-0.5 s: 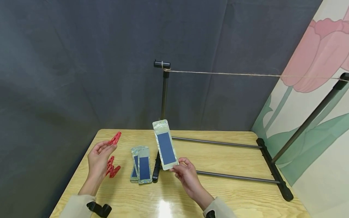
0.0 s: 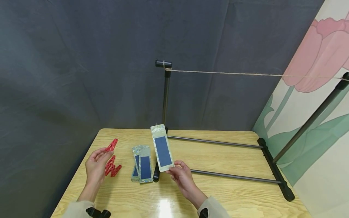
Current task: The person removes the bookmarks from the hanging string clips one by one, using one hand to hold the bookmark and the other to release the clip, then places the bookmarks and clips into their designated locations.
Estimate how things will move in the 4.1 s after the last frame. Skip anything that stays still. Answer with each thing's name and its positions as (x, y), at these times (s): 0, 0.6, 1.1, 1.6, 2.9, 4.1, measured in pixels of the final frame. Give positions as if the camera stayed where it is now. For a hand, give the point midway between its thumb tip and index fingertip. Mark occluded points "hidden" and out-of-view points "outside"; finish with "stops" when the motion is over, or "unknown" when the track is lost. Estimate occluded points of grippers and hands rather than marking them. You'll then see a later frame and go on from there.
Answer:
red plastic clip: (112, 146) (109, 154) (108, 157) (108, 162) (107, 169) (107, 170)
blue bookmark in silvery sleeve: (162, 148) (158, 152) (153, 155) (152, 158) (145, 164) (144, 167)
left hand: (114, 150) (110, 158) (111, 162) (110, 165) (111, 174) (112, 175)
right hand: (175, 166) (171, 168) (164, 172) (161, 173) (155, 177) (153, 182)

